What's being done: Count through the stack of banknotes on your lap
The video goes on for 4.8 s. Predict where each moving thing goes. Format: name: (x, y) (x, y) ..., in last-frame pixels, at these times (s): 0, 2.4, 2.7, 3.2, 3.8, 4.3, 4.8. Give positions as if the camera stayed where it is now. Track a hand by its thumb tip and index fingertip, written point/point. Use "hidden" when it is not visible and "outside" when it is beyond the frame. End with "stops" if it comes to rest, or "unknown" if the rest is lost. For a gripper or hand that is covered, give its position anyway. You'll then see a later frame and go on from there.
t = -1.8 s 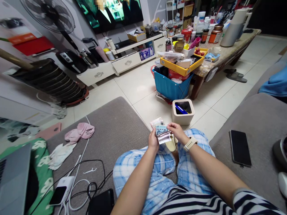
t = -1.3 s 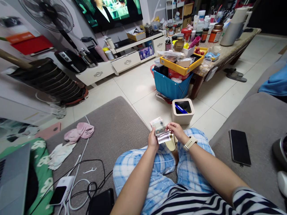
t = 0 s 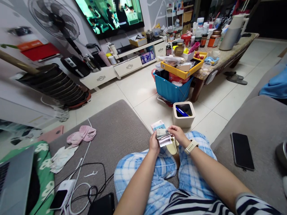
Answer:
right hand: (167, 130)/(169, 132) (173, 142)/(154, 137) (170, 123)/(170, 124) (166, 130)/(170, 132) stops

